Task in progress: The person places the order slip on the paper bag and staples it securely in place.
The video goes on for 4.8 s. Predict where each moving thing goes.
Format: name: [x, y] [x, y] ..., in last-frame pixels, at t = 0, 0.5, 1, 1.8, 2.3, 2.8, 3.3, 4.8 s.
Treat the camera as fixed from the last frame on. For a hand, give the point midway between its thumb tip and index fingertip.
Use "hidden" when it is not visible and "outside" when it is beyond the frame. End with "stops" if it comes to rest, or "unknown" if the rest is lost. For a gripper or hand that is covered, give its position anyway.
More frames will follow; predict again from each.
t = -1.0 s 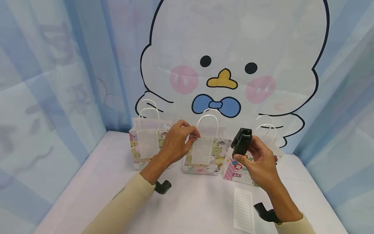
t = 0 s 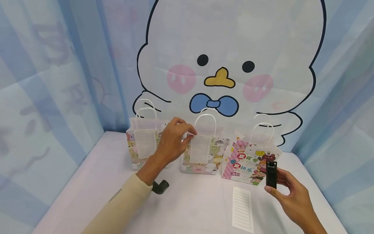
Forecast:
black stapler: [271, 175] [281, 186] [284, 198] hidden hidden [295, 214] stops
left hand: [195, 134] [196, 131] [218, 136] [249, 143] stops
right hand: [267, 176] [278, 187] [280, 197] unknown

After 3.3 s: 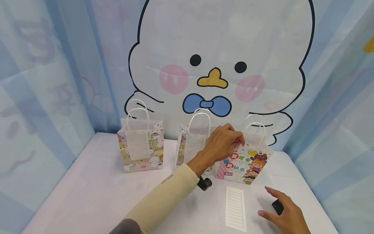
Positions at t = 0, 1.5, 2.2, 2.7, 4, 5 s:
white lined order slip: [236, 209] [236, 209] [242, 184] [242, 166] [241, 158] [241, 158]
right hand: [260, 198] [242, 197] [249, 178] [252, 161] [265, 171] [286, 202]

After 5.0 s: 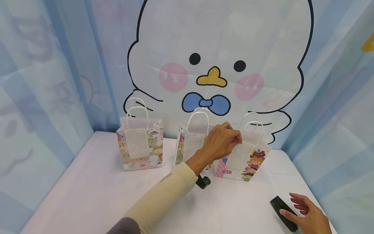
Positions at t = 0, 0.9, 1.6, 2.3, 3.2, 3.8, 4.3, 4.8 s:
black stapler: [285, 213] [285, 211] [279, 183] [270, 160] [257, 136] [248, 138] stops
right hand: [284, 199] [283, 215] [276, 183] [266, 163] [254, 142] [247, 142] stops

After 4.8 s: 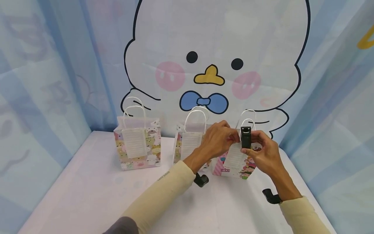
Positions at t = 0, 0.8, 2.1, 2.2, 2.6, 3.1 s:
black stapler: [246, 138] [274, 132] [289, 188] [289, 191] [286, 201] [284, 207]
right hand: [244, 142] [268, 134] [287, 188] [286, 191] [283, 202] [282, 210]

